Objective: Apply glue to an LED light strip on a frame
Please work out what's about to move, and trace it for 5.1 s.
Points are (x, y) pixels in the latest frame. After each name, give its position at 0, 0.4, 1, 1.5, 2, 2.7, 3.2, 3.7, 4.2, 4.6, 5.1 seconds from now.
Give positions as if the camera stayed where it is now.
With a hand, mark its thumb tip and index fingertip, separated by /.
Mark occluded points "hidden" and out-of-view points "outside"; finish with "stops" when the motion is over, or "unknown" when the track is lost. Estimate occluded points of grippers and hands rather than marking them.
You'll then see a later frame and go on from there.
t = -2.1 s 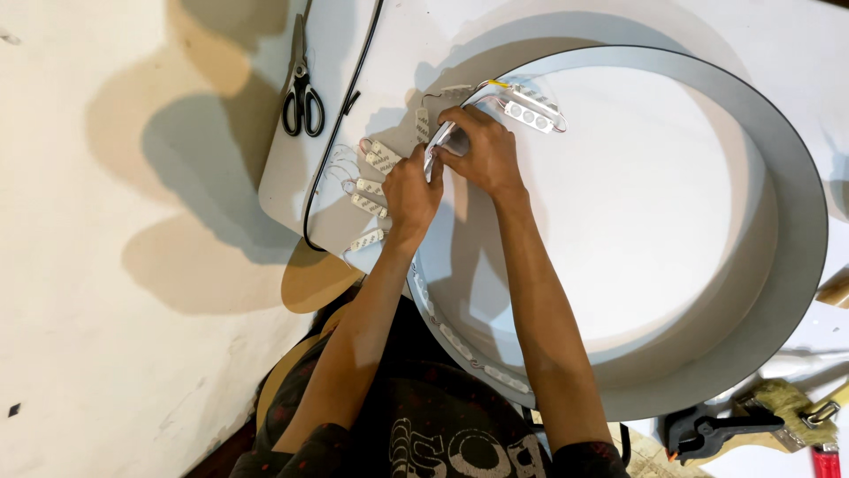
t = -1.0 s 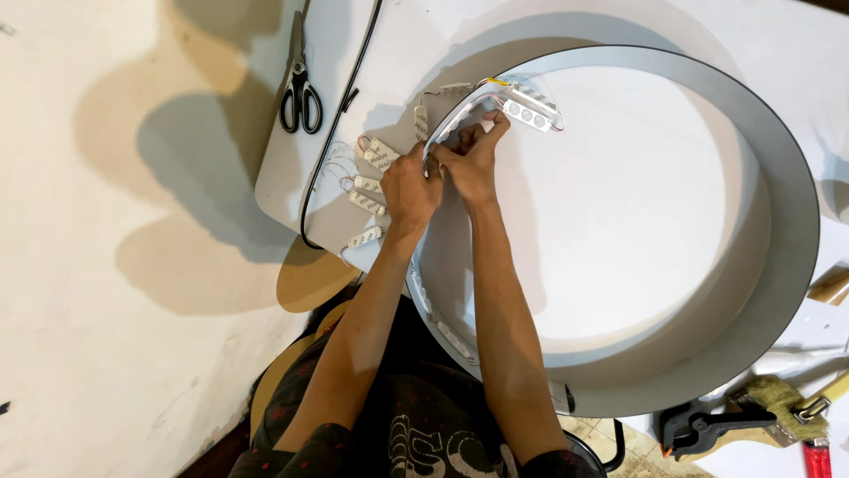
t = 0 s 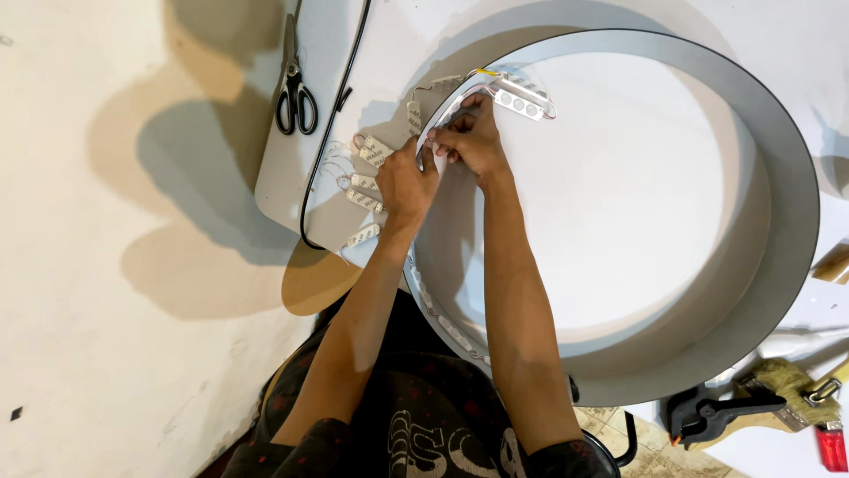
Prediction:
white LED module strip: (431, 131) (433, 131) (433, 133) (432, 130) (430, 134) (429, 137) (430, 133) (436, 128) (440, 122) stops
left hand: (426, 149)/(423, 142) (425, 149)/(424, 148) (427, 144)/(425, 148) (427, 148)/(426, 146) (427, 148)/(425, 144) (433, 156)/(425, 145) (435, 152)/(426, 150) (432, 153)/(430, 121) (436, 145)/(432, 132) (440, 133)/(434, 130) (439, 137)/(435, 138)
right hand: (430, 134)/(461, 104) (440, 114)/(447, 116) (450, 119)/(449, 117) (445, 112)/(450, 115) (444, 114)/(451, 117) (442, 114)/(449, 119) (441, 114)/(447, 116) (439, 115)/(448, 117) (442, 119)/(449, 123) (458, 124)/(436, 77) (456, 104)/(460, 97)

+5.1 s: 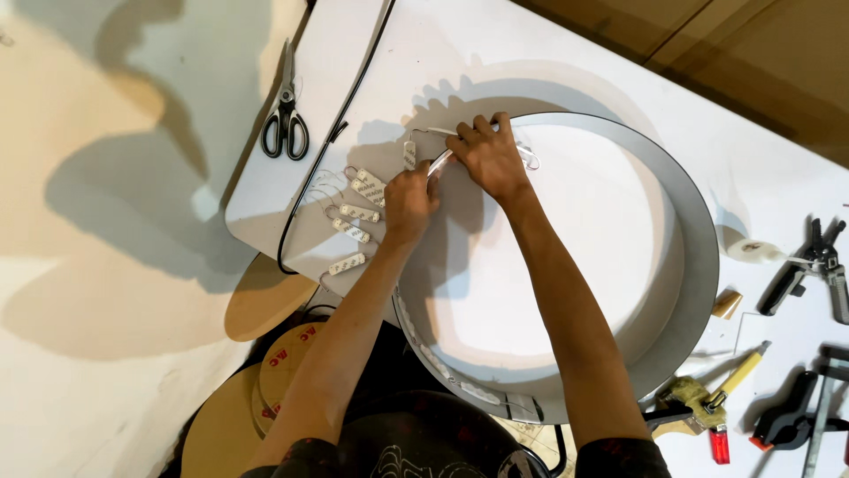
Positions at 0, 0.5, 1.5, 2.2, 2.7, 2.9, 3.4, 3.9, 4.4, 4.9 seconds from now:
white LED module strip: (439, 162) (437, 172) (423, 187) (425, 183) stops
left hand: (435, 179)/(431, 178) (441, 194)/(433, 166) (418, 197)/(426, 181) (417, 193)/(422, 185) (418, 192)/(421, 186) (417, 192)/(422, 185) (419, 191)/(418, 192) (420, 197)/(418, 188) (418, 199)/(422, 185) (417, 197)/(423, 182)
right hand: (452, 152)/(457, 146) (459, 159)/(452, 141) (432, 212)/(424, 189) (432, 216)/(426, 190) (435, 207)/(424, 187) (433, 200)/(422, 184) (432, 208)/(422, 189) (444, 208)/(432, 190) (430, 214)/(423, 190) (428, 214)/(422, 187)

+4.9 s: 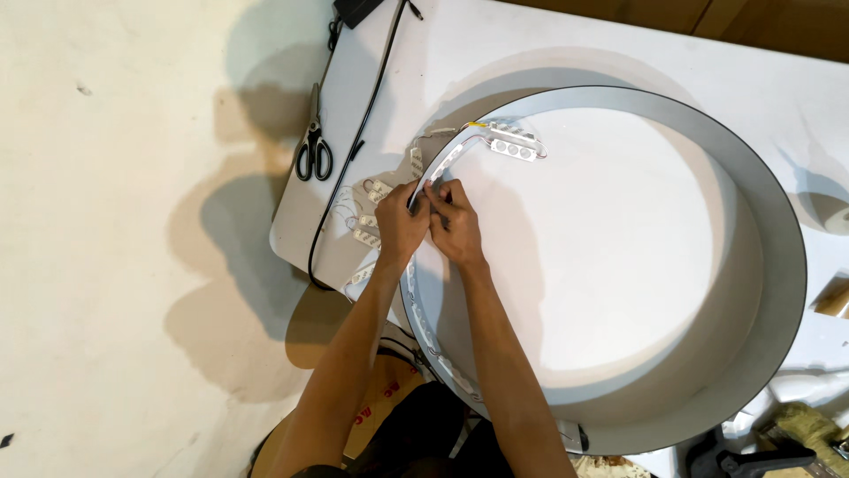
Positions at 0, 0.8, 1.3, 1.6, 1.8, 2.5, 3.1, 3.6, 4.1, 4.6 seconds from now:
right hand: (436, 211)/(423, 183) (446, 212)/(428, 182) (439, 213)/(425, 186) (436, 209)/(427, 181) (436, 211)/(425, 182) (444, 210)/(432, 180) (453, 199)/(429, 179) (444, 206)/(427, 181) stops

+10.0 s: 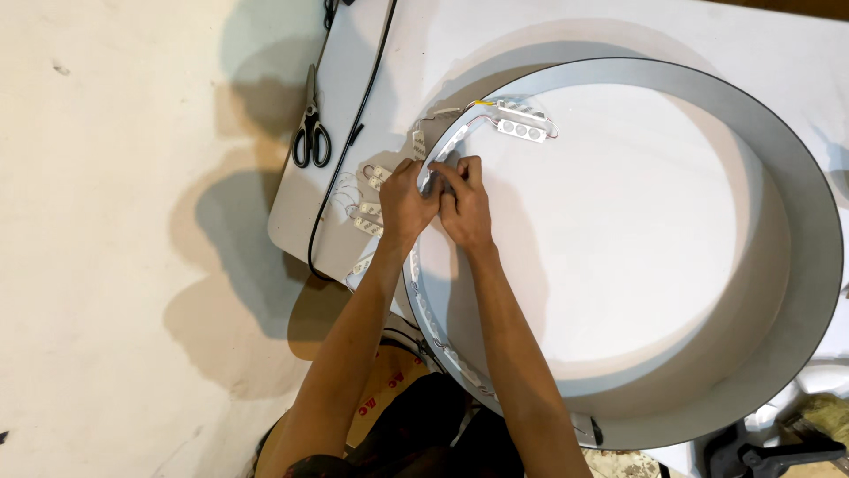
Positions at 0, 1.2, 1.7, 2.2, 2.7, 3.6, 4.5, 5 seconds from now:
small white glue bottle: hidden hidden outside outside outside (493, 183) (483, 177) (481, 176)
right hand: (450, 194)/(431, 167) (455, 195)/(431, 167) (516, 230)/(506, 195) outside outside (493, 196)/(482, 179) (482, 190)/(473, 174) (480, 191)/(471, 175)

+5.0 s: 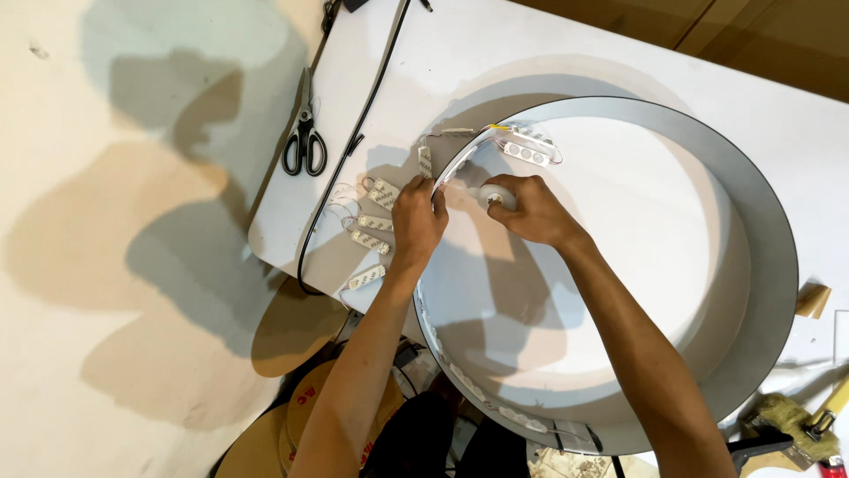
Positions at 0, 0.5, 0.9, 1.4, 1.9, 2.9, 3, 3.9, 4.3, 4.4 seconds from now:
small white glue bottle: (496, 197) (496, 197) (522, 196) (524, 199) (523, 199) (506, 196) (501, 195) stops
right hand: (494, 211)/(484, 194) (494, 209)/(485, 192) (521, 208)/(508, 190) (524, 210)/(510, 191) (522, 210)/(508, 192) (505, 206)/(492, 190) stops

